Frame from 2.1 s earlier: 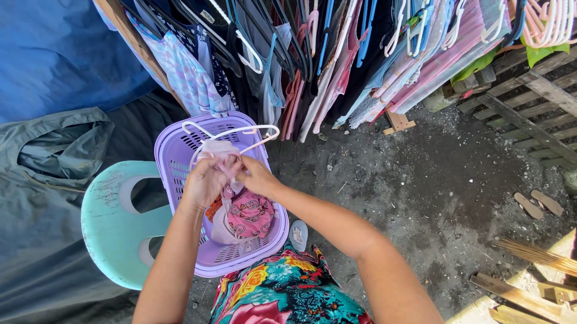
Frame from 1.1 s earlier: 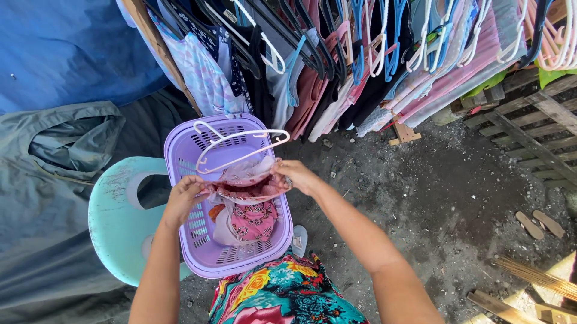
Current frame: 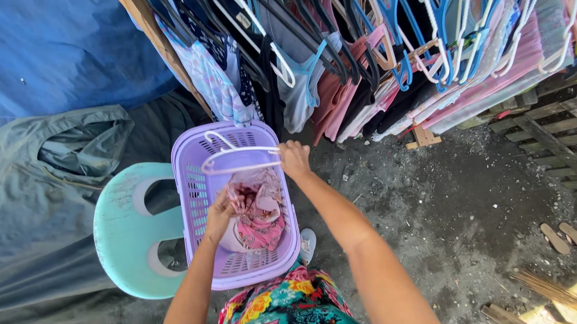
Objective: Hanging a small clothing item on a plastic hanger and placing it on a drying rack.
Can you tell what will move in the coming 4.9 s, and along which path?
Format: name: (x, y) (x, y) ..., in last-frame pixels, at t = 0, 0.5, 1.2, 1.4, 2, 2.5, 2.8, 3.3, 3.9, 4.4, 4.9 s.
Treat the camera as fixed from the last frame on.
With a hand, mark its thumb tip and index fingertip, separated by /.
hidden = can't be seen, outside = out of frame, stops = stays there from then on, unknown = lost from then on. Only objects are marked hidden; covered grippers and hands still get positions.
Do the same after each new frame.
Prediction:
white plastic hanger: (242, 155) (309, 175) (327, 175) (349, 187) (330, 180) (303, 167) (285, 167) (292, 196) (301, 193) (305, 193) (307, 200)
pale pink chain-print underwear: (254, 193) (252, 188) (267, 196) (257, 196) (259, 214) (258, 205) (267, 201) (280, 205) (276, 205) (282, 203) (285, 211)
left hand: (240, 200)/(231, 183) (233, 187)/(220, 167) (250, 190)/(251, 180) (257, 201)/(258, 189) (218, 211)/(225, 199) (207, 193)/(211, 185) (202, 187)/(211, 183) (220, 204)/(226, 194) (230, 197)/(234, 186) (237, 204)/(242, 192) (235, 187)/(246, 176)
right hand: (278, 153)/(279, 151) (364, 169)/(364, 171) (319, 182)/(317, 179) (273, 185)/(269, 183) (268, 225)/(274, 224) (308, 206)/(309, 199) (338, 202)/(339, 203) (363, 176)/(362, 176) (333, 184)/(343, 181) (354, 174)/(353, 182) (342, 189)/(338, 183)

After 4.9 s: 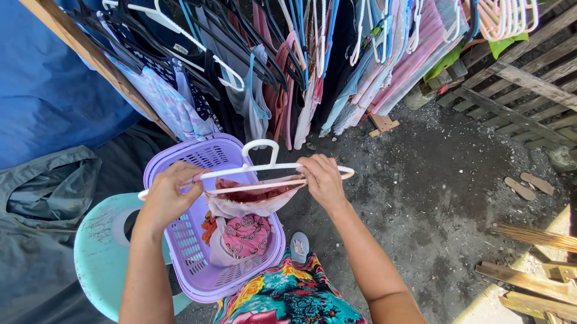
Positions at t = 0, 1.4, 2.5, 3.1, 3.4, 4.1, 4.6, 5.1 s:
white plastic hanger: (261, 175) (302, 183) (384, 128) (479, 95) (431, 102) (429, 98) (409, 100) (374, 42)
pale pink chain-print underwear: (252, 198) (272, 206) (320, 192) (371, 167) (390, 145) (393, 134) (387, 128) (355, 84)
blue hanger with black garment: (305, 50) (305, 50) (305, 50) (305, 50) (305, 50) (305, 50) (305, 50) outside
left hand: (201, 186)/(210, 174) (207, 173)/(195, 155) (279, 76)/(286, 32) (352, 31)/outside (327, 44)/(335, 16) (320, 30)/(318, 40) (370, 17)/(353, 22) (288, 28)/(290, 11)
right hand: (299, 168)/(295, 164) (340, 185)/(337, 181) (488, 210)/(484, 193) (556, 199)/(564, 178) (493, 183)/(495, 167) (487, 167)/(482, 160) (453, 159)/(447, 154) (398, 96)/(399, 88)

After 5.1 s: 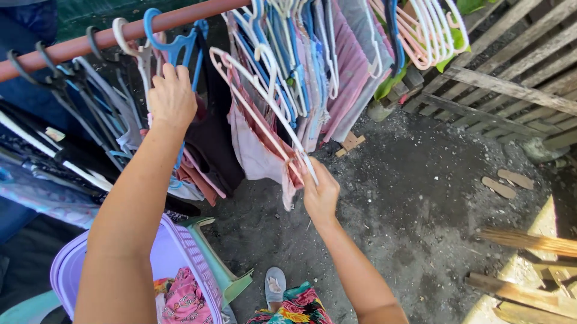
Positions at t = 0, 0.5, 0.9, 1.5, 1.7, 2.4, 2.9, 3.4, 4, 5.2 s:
white plastic hanger: (266, 106) (232, 73) (238, 70) (229, 88) stops
pale pink chain-print underwear: (261, 148) (237, 132) (247, 143) (243, 153) stops
pink printed garment with lilac inside: (188, 299) (188, 299) (188, 299) (188, 299) (188, 299) (188, 299) (188, 299) (188, 299) (185, 307) (111, 281)
blue hanger with black garment: (185, 86) (179, 83) (189, 90) (192, 94) (190, 91) (190, 93) (190, 110) stops
left hand: (186, 88)/(179, 73) (192, 109)/(186, 84) (201, 110)/(199, 91) (203, 113)/(201, 90) (203, 114)/(202, 91) (200, 115)/(196, 95) (195, 128)/(186, 104) (96, 216)/(84, 198) (181, 296)/(177, 288) (146, 289)/(150, 283)
right hand: (303, 166)/(301, 157) (271, 127)/(268, 116) (259, 120)/(258, 108) (259, 98)/(262, 87) (274, 98)/(277, 74) (249, 103)/(245, 91) (205, 139)/(193, 116) (107, 231)/(88, 209) (181, 299)/(170, 284) (108, 304)/(114, 303)

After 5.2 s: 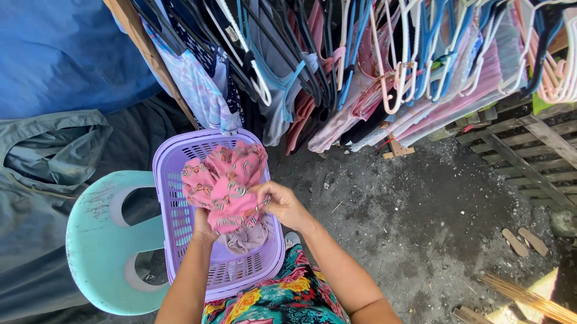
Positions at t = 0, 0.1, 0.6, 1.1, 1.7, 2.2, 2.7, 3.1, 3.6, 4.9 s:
pink printed garment with lilac inside: (226, 184) (230, 198) (244, 208) (247, 211) (253, 222) (258, 220) (261, 220) (263, 216) (253, 194) (249, 181)
left hand: (225, 206)/(225, 202) (225, 197)/(229, 193) (226, 204)/(237, 201) (240, 211)/(240, 212) (227, 204)/(232, 205) (228, 223)/(229, 212) (231, 221)/(242, 211) (234, 221)/(248, 206) (240, 183)/(247, 174) (245, 164)/(245, 156)
right hand: (257, 200)/(261, 201) (259, 224)/(255, 220) (270, 191)/(268, 192) (256, 254)/(250, 247) (281, 215)/(280, 206) (276, 202)/(276, 195) (270, 210)/(270, 194) (282, 207)/(268, 192) (263, 194)/(260, 168) (251, 184)/(255, 160)

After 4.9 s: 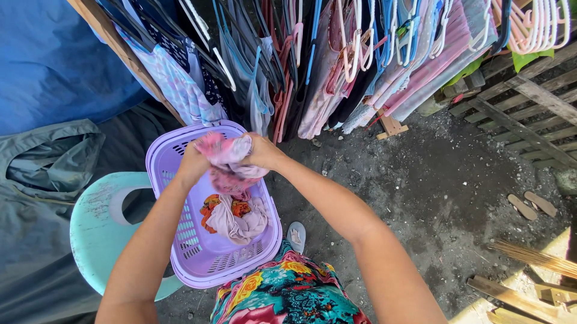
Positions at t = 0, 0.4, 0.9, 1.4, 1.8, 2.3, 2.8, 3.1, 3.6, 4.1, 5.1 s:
pink printed garment with lilac inside: (229, 160) (229, 160) (229, 162) (232, 169) (226, 170) (234, 166) (239, 161) (233, 172) (232, 159) (226, 179) (239, 175)
left hand: (225, 147)/(225, 140) (222, 149)/(218, 145) (223, 148)/(226, 136) (220, 165)/(225, 167) (225, 159)/(235, 159) (231, 164)/(235, 152) (232, 162)/(234, 152) (235, 165)/(238, 154) (196, 174)/(200, 175) (227, 173)/(240, 168) (221, 177)/(223, 169)
right hand: (234, 167)/(236, 144) (235, 161)/(234, 146) (243, 169)/(241, 151) (241, 162)/(236, 147) (241, 176)/(242, 161) (255, 144)/(255, 131) (276, 137)/(276, 125) (239, 173)/(241, 162) (251, 130)/(248, 123) (228, 186)/(232, 161) (248, 164)/(246, 158)

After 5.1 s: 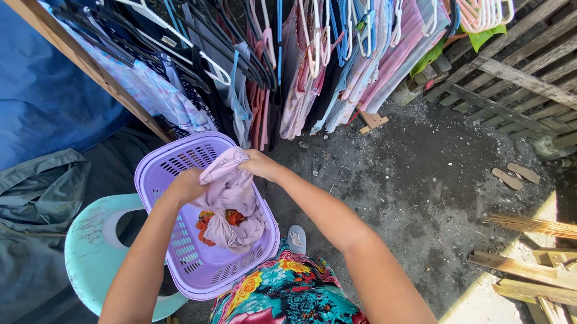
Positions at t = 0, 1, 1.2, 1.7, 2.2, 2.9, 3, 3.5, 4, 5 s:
pink printed garment with lilac inside: (227, 182) (226, 175) (228, 176) (223, 179) (219, 181) (232, 172) (230, 174) (223, 172) (221, 175) (202, 149)
left hand: (210, 187)/(211, 179) (225, 174)/(226, 161) (222, 180)/(214, 174) (211, 175)/(205, 166) (211, 173)/(205, 165) (233, 186)/(221, 164) (221, 181)/(209, 161) (214, 170)/(227, 161) (181, 186)/(182, 176) (217, 152)/(214, 139)
right hand: (234, 170)/(232, 164) (243, 172)/(243, 163) (230, 167)/(229, 161) (224, 180)/(220, 166) (230, 185)/(230, 169) (243, 160)/(239, 152) (233, 171)/(230, 160) (237, 145)/(236, 143) (332, 83)/(330, 87) (210, 181)/(211, 167)

